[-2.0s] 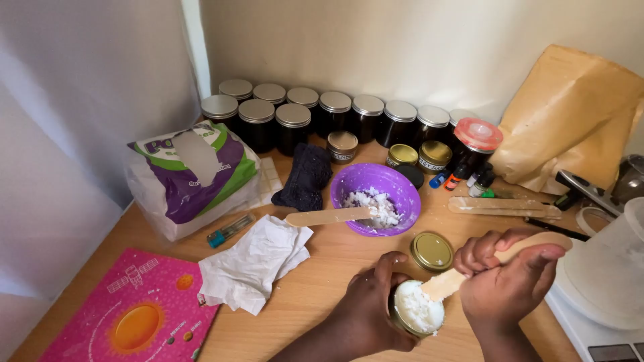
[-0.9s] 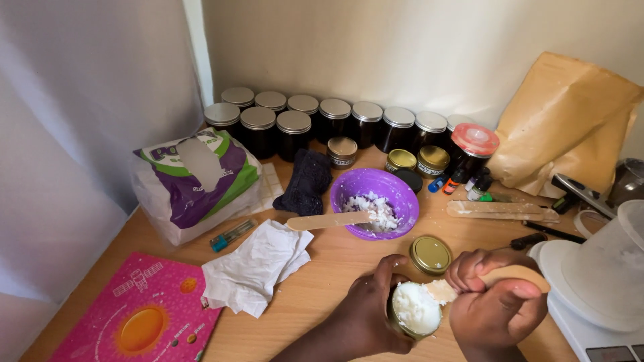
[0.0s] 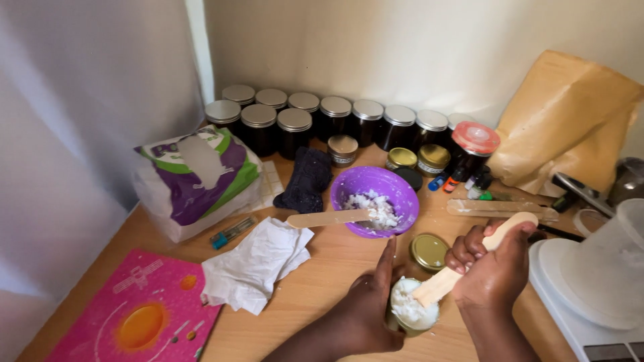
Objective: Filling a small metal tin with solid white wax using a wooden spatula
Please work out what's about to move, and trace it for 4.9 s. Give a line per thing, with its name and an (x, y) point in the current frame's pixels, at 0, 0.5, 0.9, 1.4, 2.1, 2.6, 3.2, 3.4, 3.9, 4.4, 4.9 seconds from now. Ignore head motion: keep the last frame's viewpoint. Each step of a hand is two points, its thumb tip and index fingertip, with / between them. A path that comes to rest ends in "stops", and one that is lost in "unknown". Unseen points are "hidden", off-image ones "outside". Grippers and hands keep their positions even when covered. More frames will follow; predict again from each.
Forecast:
small gold metal tin of white wax: (414, 307) (413, 308) (412, 309) (413, 309) (413, 307) (414, 309) (412, 304) (414, 305) (416, 308) (415, 308) (415, 293)
wide wooden spatula: (475, 258) (499, 277) (481, 279) (469, 260) (504, 275) (485, 267) (483, 258) (496, 273) (494, 278) (486, 267) (489, 249)
left hand: (405, 338)/(387, 236) (406, 349)/(394, 243) (411, 343)/(401, 253) (406, 341)/(400, 247) (417, 348)/(402, 259) (420, 344)/(404, 266) (408, 338)/(397, 249) (414, 333)/(401, 255) (415, 341)/(403, 255) (412, 343)/(407, 261) (423, 323)/(396, 243)
right hand: (533, 220)/(489, 238) (562, 283)/(501, 269) (529, 286)/(477, 273) (527, 220)/(486, 239) (566, 277)/(505, 268) (537, 264)/(487, 261) (552, 232)/(494, 241) (562, 272)/(497, 266) (551, 283)/(494, 271) (542, 267)/(491, 261) (520, 224)/(506, 231)

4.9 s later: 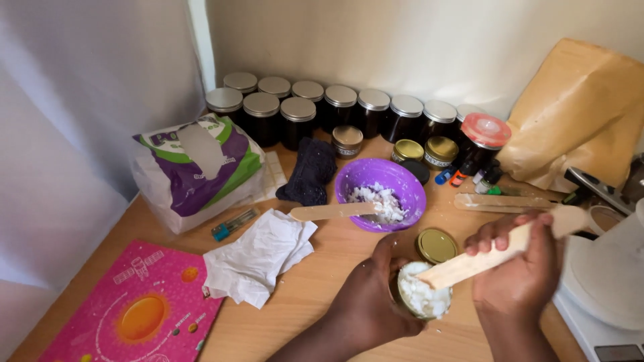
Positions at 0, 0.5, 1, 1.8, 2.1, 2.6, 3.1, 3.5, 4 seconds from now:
small gold metal tin of white wax: (422, 291) (394, 172) (398, 176) (407, 185) (403, 184) (410, 165) (418, 138) (383, 269) (367, 273)
wide wooden spatula: (501, 247) (465, 207) (462, 218) (491, 224) (474, 225) (479, 222) (474, 224) (445, 228) (405, 235)
left hand: (429, 321)/(402, 239) (360, 178)/(410, 129) (366, 172)/(422, 158) (383, 170)/(437, 170) (381, 165)/(421, 172) (388, 169)/(431, 174) (383, 157)/(408, 106) (385, 302)/(374, 244) (319, 201)/(345, 227)
right hand: (535, 221)/(520, 228) (500, 211)/(477, 205) (480, 226)/(472, 226) (498, 219)/(486, 219) (482, 220)/(469, 221) (486, 215)/(473, 217) (482, 218)/(478, 219) (446, 234)/(447, 223) (405, 243)/(391, 227)

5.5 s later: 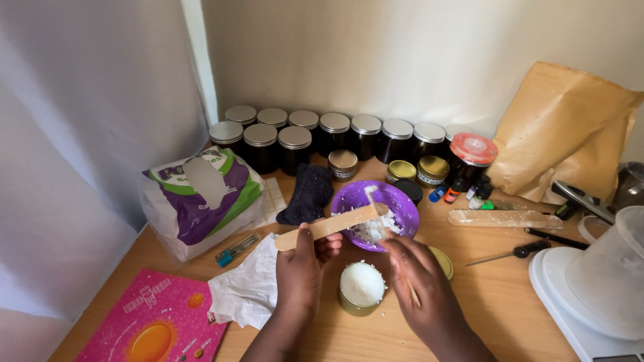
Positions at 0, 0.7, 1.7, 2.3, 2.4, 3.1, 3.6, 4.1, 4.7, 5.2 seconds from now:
wide wooden spatula: (394, 249) (444, 240) (459, 232) (402, 266) (409, 260) (412, 248) (412, 246) (450, 237) (445, 241) (460, 241)
wax-flecked wooden spatula: (331, 225) (359, 240) (341, 227) (321, 233) (321, 232) (298, 213) (301, 214) (335, 227) (350, 231) (346, 225)
left hand: (304, 226)/(337, 235) (347, 242)/(361, 231) (330, 226)/(339, 216) (312, 238)/(321, 233) (311, 239)/(317, 234) (281, 228)/(288, 225) (290, 226)/(297, 218) (321, 230)/(320, 227) (334, 232)/(343, 225) (332, 224)/(346, 230)
right hand: (395, 266)/(382, 240) (462, 229)/(446, 236) (470, 239)/(466, 221) (398, 271)/(386, 263) (411, 263)/(396, 262) (417, 258)/(404, 242) (415, 247)/(406, 237) (459, 238)/(458, 232) (461, 232)/(449, 236) (475, 232)/(471, 236)

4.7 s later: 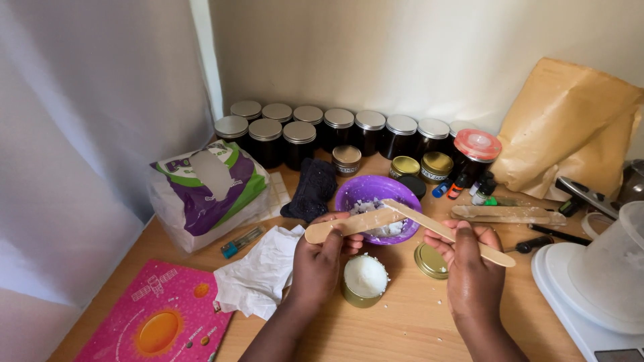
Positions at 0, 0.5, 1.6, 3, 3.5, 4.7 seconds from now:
small gold metal tin of white wax: (363, 280) (363, 280) (376, 287) (333, 340) stops
wide wooden spatula: (449, 233) (464, 233) (431, 247) (366, 302) (367, 297) hidden
dark navy cloth: (312, 190) (312, 190) (312, 190) (312, 190) (316, 182) (444, 227)
left hand: (339, 224)/(347, 217) (336, 216)/(350, 223) (385, 318)/(371, 269) (289, 200)/(284, 211) (322, 194)/(315, 189) (422, 248)/(414, 252)
right hand: (465, 224)/(453, 229) (478, 225)/(474, 229) (454, 222)/(462, 220) (427, 231)/(407, 251) (412, 250)/(410, 246) (452, 226)/(440, 205)

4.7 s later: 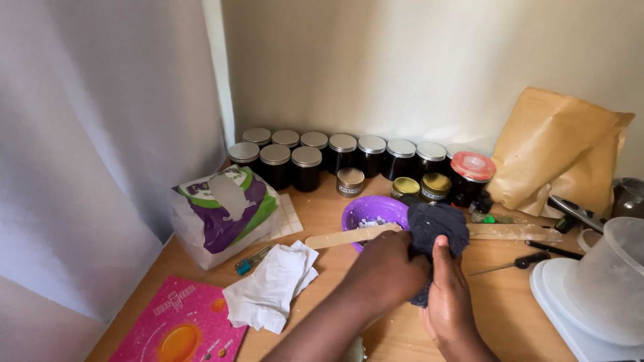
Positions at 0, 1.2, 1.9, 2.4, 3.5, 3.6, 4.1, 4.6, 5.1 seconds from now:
small gold metal tin of white wax: (353, 351) (353, 351) (353, 351) (353, 351) (334, 346) (334, 346) (335, 347) (341, 354) (344, 349)
wide wooden spatula: hidden (342, 328) (342, 328) (342, 328) (342, 328) (342, 328) (342, 328) (357, 304) (351, 329)
dark navy cloth: (436, 239) (478, 246) (488, 245) (515, 290) (420, 317) (412, 317) stops
left hand: (419, 261)/(413, 265) (471, 222)/(504, 245) (474, 333)/(453, 289) (271, 342)/(275, 326) (296, 336)/(280, 322) (295, 337)/(279, 322) (270, 314)/(272, 308) (368, 327)/(340, 306) (360, 355)/(328, 321)
right hand: (446, 240)/(436, 222) (491, 235)/(461, 219) (514, 238)/(487, 220) (505, 278)/(521, 269) (409, 327)/(421, 302) (401, 329)/(408, 300) (400, 328)/(406, 310) (402, 328)/(417, 305) (403, 329)/(410, 301)

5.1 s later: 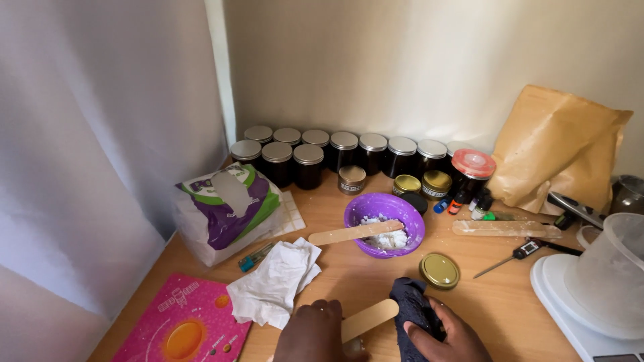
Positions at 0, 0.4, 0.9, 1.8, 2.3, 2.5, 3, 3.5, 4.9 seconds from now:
small gold metal tin of white wax: (349, 345) (334, 328) (299, 262) (301, 257) (308, 269) (313, 261) (395, 322) (409, 315) (404, 320)
wide wooden spatula: (357, 323) (346, 301) (312, 234) (316, 224) (323, 230) (326, 233) (408, 293) (415, 300) (400, 314)
dark navy cloth: (416, 316) (413, 316) (330, 311) (440, 319) (336, 306) (287, 329) (295, 300) (295, 300) (327, 208)
crumpled white paper towel: (274, 282) (274, 282) (274, 282) (274, 282) (274, 282) (274, 282) (274, 282) (274, 282) (301, 221)
left hand: (366, 350)/(333, 317) (335, 334)/(329, 318) (300, 288)/(297, 244) (297, 280)/(296, 256) (310, 289)/(304, 235) (315, 292)/(307, 242) (401, 332)/(381, 305) (429, 327)/(386, 265) (320, 244)/(327, 235)
right hand: (408, 324)/(414, 297) (406, 328)/(411, 302) (328, 353)/(336, 290) (436, 317)/(430, 305) (321, 304)/(325, 279) (292, 296)/(287, 271) (439, 244)/(430, 253) (494, 252)/(482, 250) (497, 254)/(485, 251)

